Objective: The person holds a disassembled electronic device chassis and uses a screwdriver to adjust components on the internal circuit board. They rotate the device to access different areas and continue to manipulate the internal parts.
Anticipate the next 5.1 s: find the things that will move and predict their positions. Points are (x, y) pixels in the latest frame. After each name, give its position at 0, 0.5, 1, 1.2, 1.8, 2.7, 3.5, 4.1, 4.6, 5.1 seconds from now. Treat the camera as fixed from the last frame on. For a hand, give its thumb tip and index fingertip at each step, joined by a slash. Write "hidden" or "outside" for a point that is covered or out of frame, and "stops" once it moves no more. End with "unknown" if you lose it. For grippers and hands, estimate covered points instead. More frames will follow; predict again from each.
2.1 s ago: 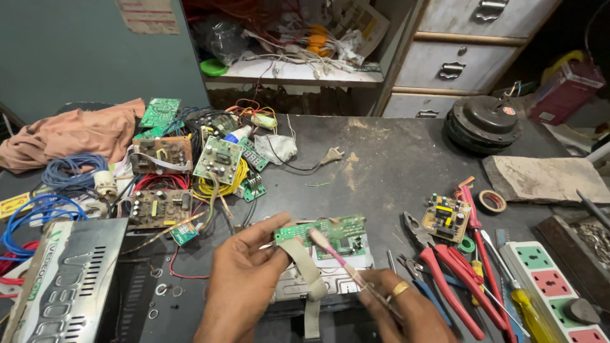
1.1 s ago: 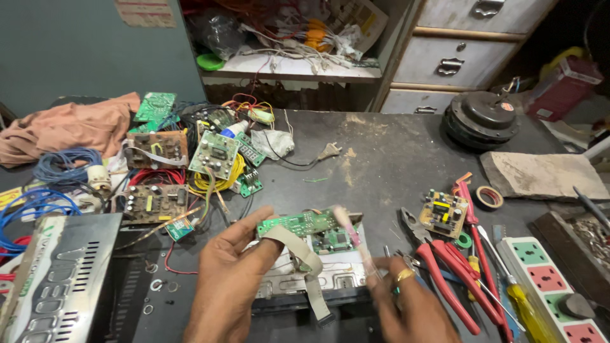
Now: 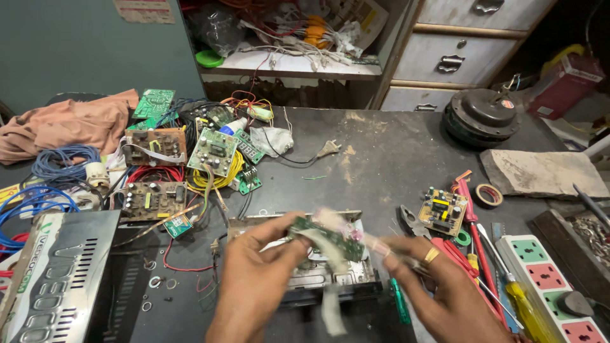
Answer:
pink toothbrush: (379, 248) (411, 232) (414, 250) stops
long narrow circuit board with ribbon cable: (326, 238) (285, 207) (278, 205) (283, 198) (278, 198) (283, 198) (303, 214) (309, 214) (311, 220) (313, 218)
open metal device chassis: (310, 269) (310, 269) (310, 269) (310, 269) (302, 261) (307, 248) (315, 245) (319, 248) stops
left hand: (305, 245)/(303, 219) (244, 224)/(245, 219) (232, 213)/(244, 209) (245, 208)/(247, 188) (245, 247)/(221, 229) (249, 198)/(251, 222) (277, 214)/(262, 234) (285, 216)/(271, 233) (307, 235)/(280, 235) (310, 238)/(282, 234)
right hand: (387, 263)/(376, 242) (424, 254)/(430, 233) (340, 296)/(328, 245) (370, 270)/(361, 219) (370, 278)/(376, 262) (375, 266)/(377, 238) (379, 272)/(384, 241) (380, 280)/(367, 266) (378, 277)/(371, 265) (384, 277)/(383, 271)

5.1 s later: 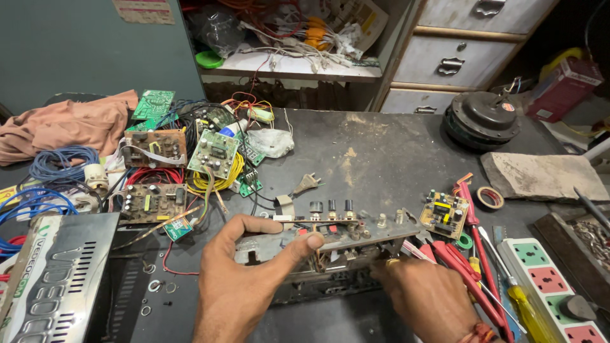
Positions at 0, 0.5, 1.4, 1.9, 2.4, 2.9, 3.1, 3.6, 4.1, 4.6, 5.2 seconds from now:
pink toothbrush: (416, 252) (416, 252) (416, 252) (416, 252) (416, 252) (416, 252) (427, 263) (460, 264) (401, 273) (402, 276) (430, 263)
long narrow circuit board with ribbon cable: (315, 220) (316, 220) (316, 219) (323, 220) (325, 220) (325, 218) (323, 218) (323, 217) (324, 216) (315, 210) (311, 206)
open metal device chassis: (326, 254) (329, 254) (332, 254) (335, 253) (336, 254) (337, 253) (336, 252) (336, 251) (337, 248) (330, 244) (323, 236)
left hand: (312, 241)/(283, 237) (317, 249)/(291, 235) (315, 253)/(284, 240) (324, 260)/(290, 244) (327, 257)/(292, 240) (323, 255)/(290, 232) (325, 252)/(292, 236) (327, 249)/(291, 233) (325, 248)/(292, 233) (317, 246)/(285, 235) (311, 244)/(272, 234)
right hand: (386, 280)/(385, 274) (391, 281)/(386, 270) (355, 340)/(349, 335) (350, 282)/(365, 280) (350, 309)/(352, 294) (395, 288)/(397, 281) (427, 271)/(435, 248) (494, 279)/(484, 265) (427, 283)/(430, 266) (434, 279)/(441, 274) (457, 267)/(460, 275)

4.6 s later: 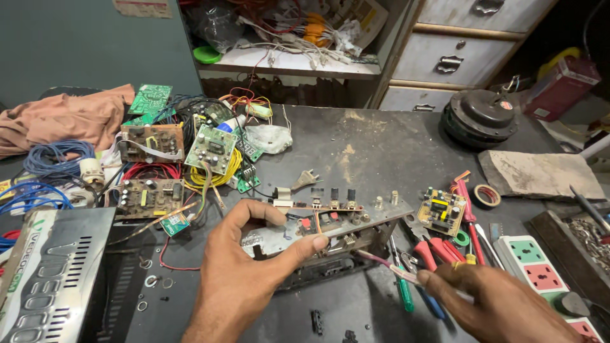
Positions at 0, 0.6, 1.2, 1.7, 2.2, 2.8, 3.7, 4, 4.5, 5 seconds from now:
pink toothbrush: (400, 272) (428, 260) (398, 265) (366, 268) (368, 260) (356, 269) (421, 323) (417, 326) (461, 313) (461, 313)
open metal device chassis: (329, 240) (322, 232) (319, 232) (327, 239) (326, 240) (328, 241) (332, 252) stops
left hand: (316, 242)/(284, 231) (310, 240)/(271, 230) (306, 238)/(266, 227) (315, 246)/(275, 228) (317, 252)/(278, 232) (316, 251)/(276, 231) (320, 253)/(278, 230) stops
right hand: (430, 276)/(438, 272) (453, 265)/(456, 273) (421, 281)/(419, 265) (400, 286)/(392, 268) (392, 265)/(382, 250) (385, 274)/(379, 260) (440, 316)/(432, 312) (434, 328)/(427, 319) outside/(365, 332) (360, 328)/(356, 318)

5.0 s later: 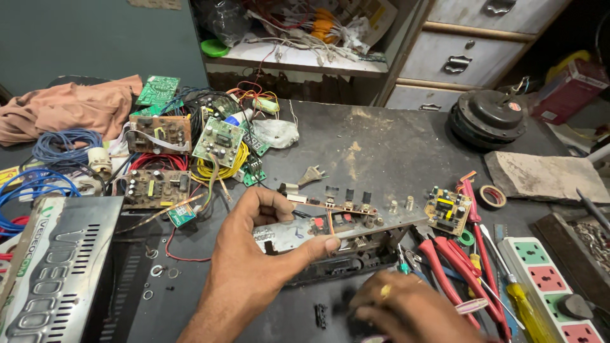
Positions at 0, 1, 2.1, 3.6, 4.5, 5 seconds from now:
open metal device chassis: (341, 240) (352, 245) (346, 242) (354, 238) (357, 245) (353, 242)
left hand: (330, 243)/(290, 218) (338, 270)/(325, 223) (330, 262)/(319, 222) (291, 249)/(305, 214) (293, 256)/(311, 219) (294, 253)/(310, 218)
right hand: (364, 318)/(361, 309) (410, 268)/(402, 246) (397, 267)/(396, 260) (395, 297)/(390, 279) (392, 273)/(401, 271) (391, 268)/(393, 264)

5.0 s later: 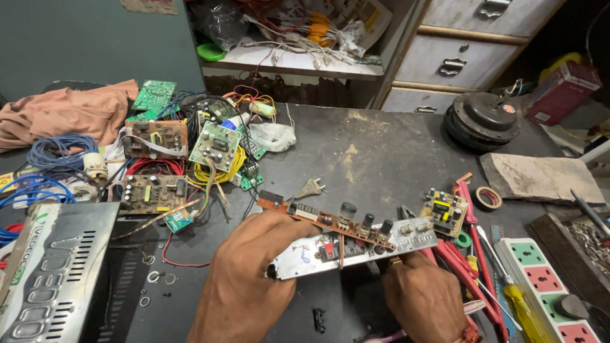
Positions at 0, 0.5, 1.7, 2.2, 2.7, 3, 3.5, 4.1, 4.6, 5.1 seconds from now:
long narrow circuit board with ribbon cable: (326, 222) (324, 219) (315, 208) (312, 209) (322, 216) (330, 219) (335, 222) (335, 222) (337, 222) (322, 215)
open metal device chassis: (353, 251) (352, 247) (350, 239) (345, 238) (356, 246) (364, 248) (367, 250) (368, 251) (369, 252) (357, 244)
left hand: (293, 262)/(309, 227) (293, 256)/(305, 224) (290, 248)/(299, 215) (285, 250)/(296, 218) (296, 253)/(307, 224) (303, 253)/(314, 224) (313, 256)/(319, 225) (312, 255)/(319, 224) (312, 259)/(319, 230) (292, 251)/(307, 220)
right hand: (391, 274)/(393, 270) (383, 281)/(391, 271) (374, 280)/(377, 264) (333, 336)/(326, 326) (373, 280)/(365, 263) (368, 273)/(366, 257) (365, 277)/(367, 267) (369, 282)/(371, 264) (385, 282)/(391, 265) (397, 276)/(405, 262)

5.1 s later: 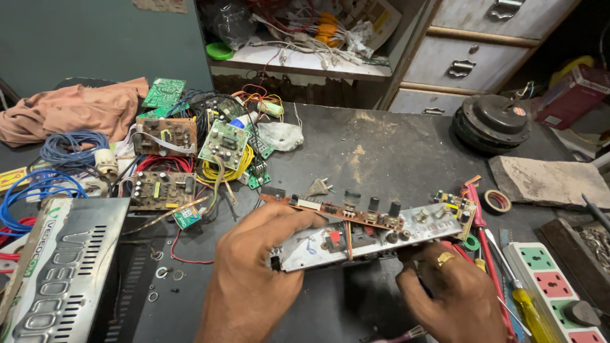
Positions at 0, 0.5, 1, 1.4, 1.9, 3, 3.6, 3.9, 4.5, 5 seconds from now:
long narrow circuit board with ribbon cable: (331, 212) (327, 208) (354, 228) (356, 227) (350, 225) (354, 225) (335, 220) (331, 221) (333, 222) (336, 222)
open metal device chassis: (366, 240) (360, 238) (383, 260) (385, 259) (379, 254) (384, 256) (364, 249) (359, 249) (362, 249) (365, 250)
left hand: (300, 246)/(315, 216) (298, 248)/(311, 214) (326, 262)/(338, 231) (324, 263)/(341, 230) (323, 259)/(335, 230) (327, 258)/(338, 231) (305, 255)/(321, 224) (301, 256)/(315, 225) (301, 255)/(320, 223) (304, 258)/(321, 226)
right hand: (403, 274)/(412, 261) (397, 283)/(398, 261) (388, 288)/(391, 260) (377, 284)/(388, 259) (374, 273)/(388, 251) (375, 267)/(390, 248) (375, 267)/(373, 255) (365, 313)/(362, 305) (351, 322)/(356, 297) (368, 303)/(365, 278)

